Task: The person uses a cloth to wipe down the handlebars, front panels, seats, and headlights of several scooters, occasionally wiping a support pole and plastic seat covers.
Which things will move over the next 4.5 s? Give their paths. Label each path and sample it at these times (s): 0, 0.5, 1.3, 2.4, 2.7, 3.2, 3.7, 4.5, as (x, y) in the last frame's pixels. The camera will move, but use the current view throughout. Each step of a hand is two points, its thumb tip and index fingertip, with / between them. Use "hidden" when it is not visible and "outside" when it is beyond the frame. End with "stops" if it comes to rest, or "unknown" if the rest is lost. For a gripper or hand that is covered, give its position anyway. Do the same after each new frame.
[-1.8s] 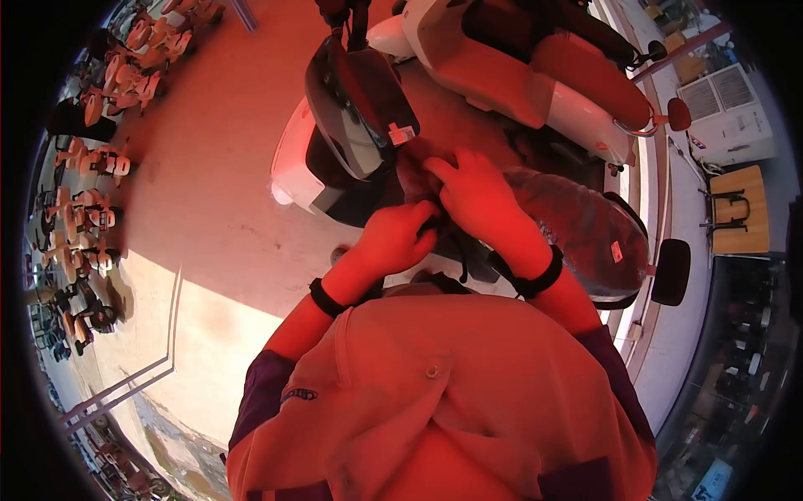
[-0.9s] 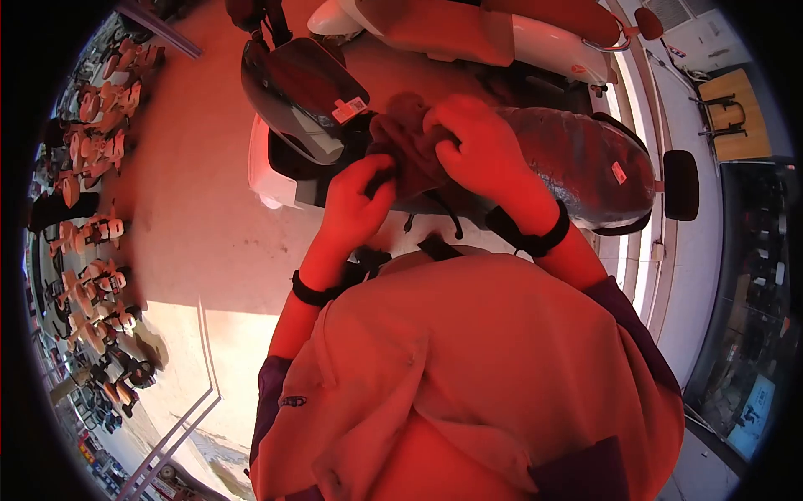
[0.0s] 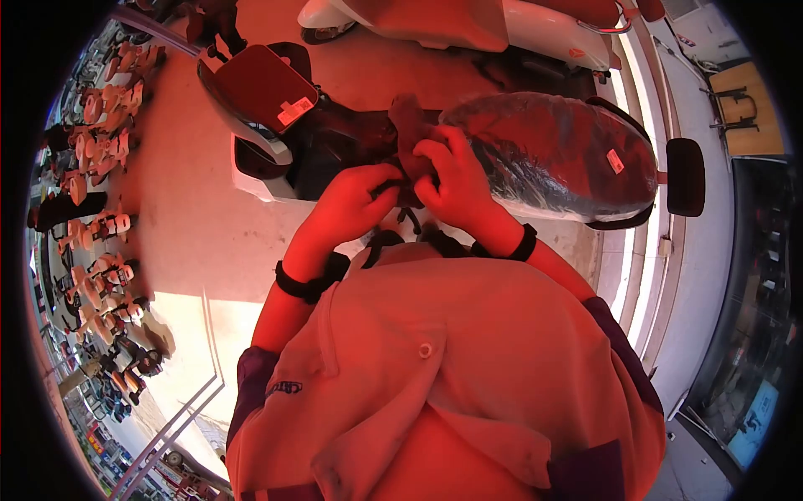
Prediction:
dark purple-gray cleaning cloth: (412, 138) (323, 138) (552, 107) (595, 126) (527, 123) (604, 151) (568, 124) (311, 158)
left hand: (394, 190)/(402, 179) (327, 166)/(326, 158) (539, 175)/(530, 151) (575, 142)/(568, 134) (507, 138)/(505, 133) (586, 158)/(580, 153) (575, 153)/(571, 140) (295, 213)/(264, 209)
right hand: (424, 174)/(419, 148) (342, 139)/(325, 111) (577, 106)/(581, 82) (619, 127)/(616, 115) (541, 120)/(532, 107) (623, 159)/(621, 148) (573, 130)/(568, 111) (378, 163)/(343, 140)

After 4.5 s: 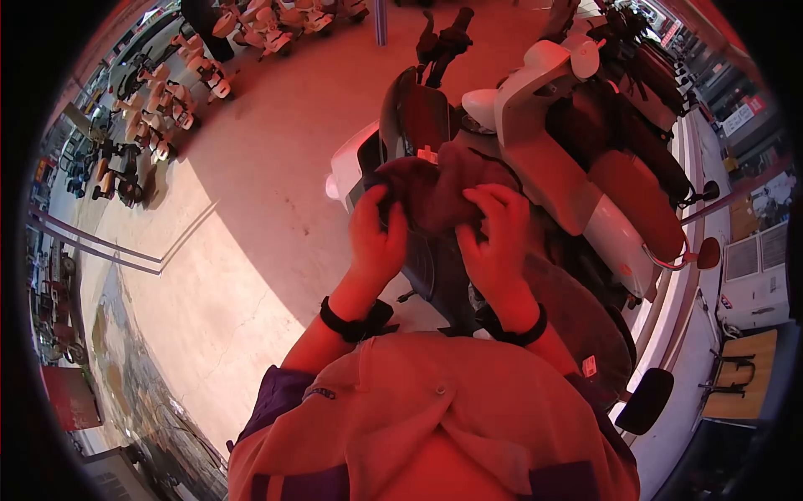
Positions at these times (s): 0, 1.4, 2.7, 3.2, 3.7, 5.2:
dark purple-gray cleaning cloth: (439, 188) (394, 111) outside outside outside outside
left hand: (397, 206)/(384, 186) (375, 118)/(391, 98) (399, 1)/outside outside outside outside
right hand: (467, 224)/(468, 194) (368, 135)/(370, 110) (413, 15)/(418, 3) outside outside outside

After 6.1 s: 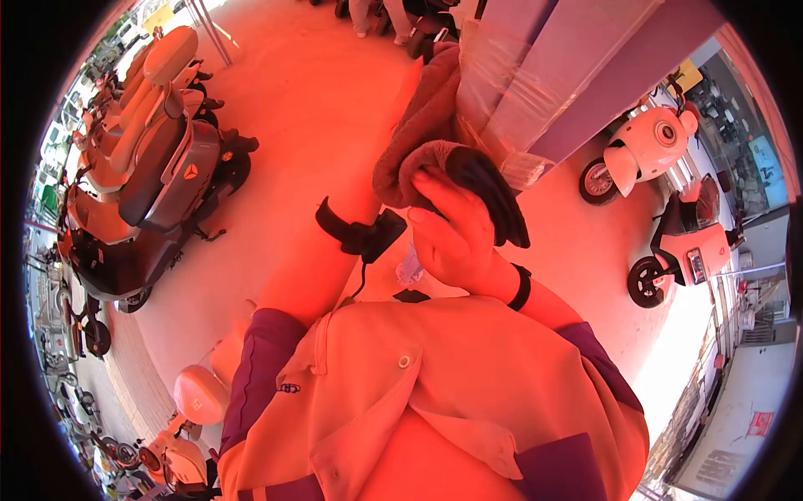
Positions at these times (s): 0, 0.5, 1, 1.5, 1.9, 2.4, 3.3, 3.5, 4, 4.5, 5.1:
dark purple-gray cleaning cloth: (429, 144) (423, 160) (424, 162) (275, 67) (174, 91) (164, 95) (151, 91) (139, 114) (132, 180) (144, 144) (128, 179)
left hand: (446, 134)/(460, 81) (437, 99)/(489, 107) (463, 118)/(495, 147) (262, 42)/(288, 34) (153, 98)/(154, 99) (157, 99)/(156, 98) (148, 96)/(149, 98) (139, 119)/(142, 122) (126, 200)/(125, 198) (144, 154)/(143, 151) (123, 183)/(123, 187)
right hand: (418, 215)/(403, 207) (422, 212)/(409, 190) (389, 184)/(383, 173) (278, 67)/(282, 57) (194, 73)/(195, 66) (169, 90)/(174, 85) (154, 81)/(157, 75) (136, 100)/(138, 89) (134, 181)/(134, 173) (149, 142)/(145, 141) (134, 175)/(133, 177)

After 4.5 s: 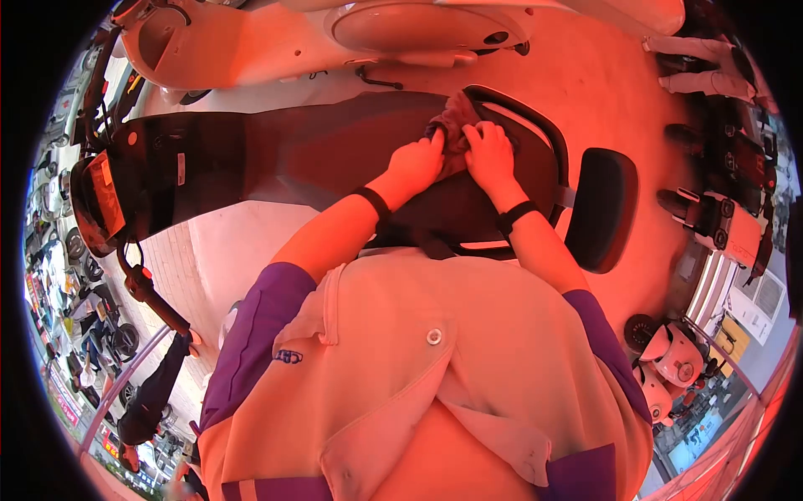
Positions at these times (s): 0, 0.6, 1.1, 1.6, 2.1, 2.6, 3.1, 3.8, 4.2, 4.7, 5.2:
dark purple-gray cleaning cloth: (454, 128) (337, 117) (382, 99) (400, 112) (277, 150) (534, 183) (496, 221) (276, 170) (391, 181) (216, 202) (119, 313)
left hand: (442, 158)/(437, 133) (327, 136)/(319, 141) (389, 138)/(389, 124) (359, 161)/(362, 153) (284, 206)/(280, 198) (499, 240)/(503, 232) (431, 251)/(437, 246) (275, 193)/(273, 192) (349, 221)/(354, 215) (219, 256)/(215, 244) (137, 329)/(134, 322)
right hand: (471, 148)/(467, 133) (355, 112)/(346, 106) (399, 106)/(397, 101) (419, 123)/(418, 106) (288, 174)/(274, 161) (526, 209)/(528, 194) (490, 247)/(498, 234) (284, 188)/(271, 179) (406, 198)/(407, 182) (249, 186)/(240, 169) (145, 332)/(128, 330)

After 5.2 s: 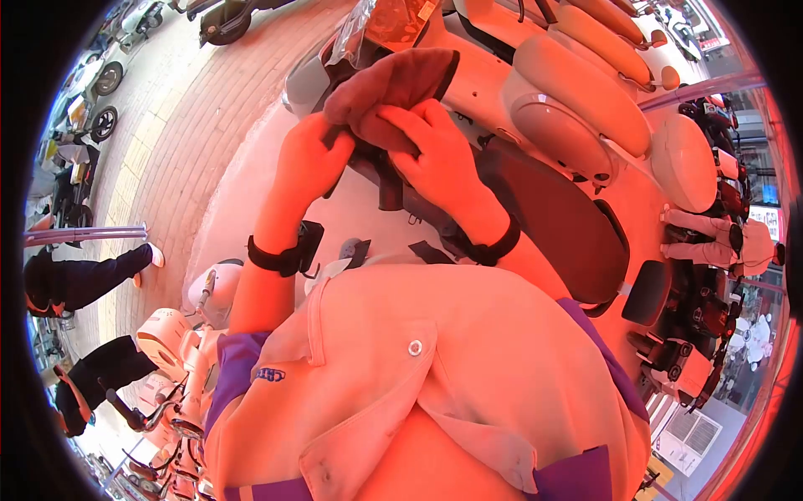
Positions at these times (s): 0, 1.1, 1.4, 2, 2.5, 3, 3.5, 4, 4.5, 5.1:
dark purple-gray cleaning cloth: (386, 93) (334, 55) outside outside outside (349, 10) (336, 25) (358, 14) (375, 5) (360, 6)
left hand: (347, 135)/(348, 126) (283, 47)/(289, 37) outside outside outside (327, 20)/(327, 18) (324, 32)/(343, 16) (356, 23)/(370, 4) (377, 19)/outside (356, 19)/outside
right hand: (397, 149)/(386, 117) (328, 126)/(337, 80) (303, 16)/outside (340, 9)/outside outside (323, 16)/outside (299, 37)/(316, 26) (316, 27)/(329, 15) (339, 18)/(346, 11) (321, 26)/(330, 16)

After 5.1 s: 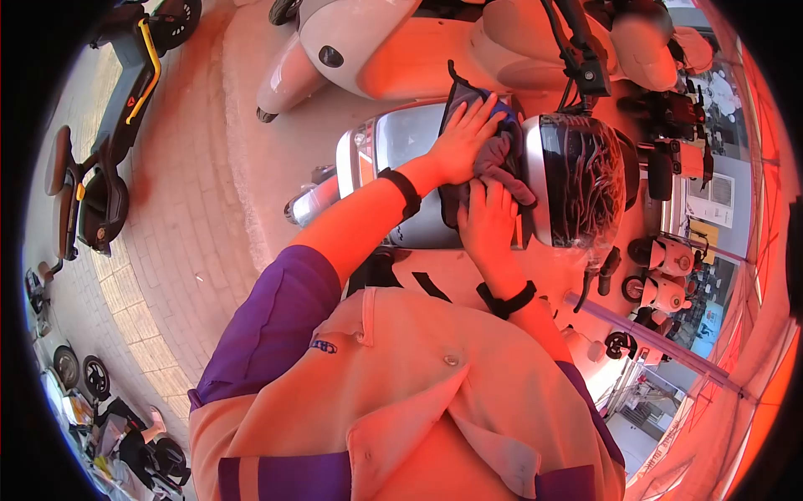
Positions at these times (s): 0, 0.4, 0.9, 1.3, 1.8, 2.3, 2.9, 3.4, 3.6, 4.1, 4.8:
dark purple-gray cleaning cloth: (492, 150) (408, 176) (495, 175) (505, 233) (443, 239) (491, 202) (373, 180) (454, 83) (424, 94) (457, 134) (490, 213)
left hand: (482, 161)/(494, 114) (416, 187)/(409, 157) (475, 167)/(479, 132) (495, 244)/(503, 211) (435, 253)/(443, 235) (476, 209)/(479, 172) (373, 205)/(369, 183) (431, 94)/(439, 99) (402, 98)/(408, 106) (439, 143)/(447, 115) (470, 221)/(485, 197)
right hand: (469, 203)/(473, 187) (409, 220)/(407, 209) (474, 221)/(483, 196) (485, 269)/(499, 255) (431, 251)/(444, 242) (469, 242)/(486, 221) (361, 202)/(354, 182) (428, 90)/(434, 77) (395, 101)/(401, 101) (439, 177)/(445, 153) (467, 242)/(490, 230)

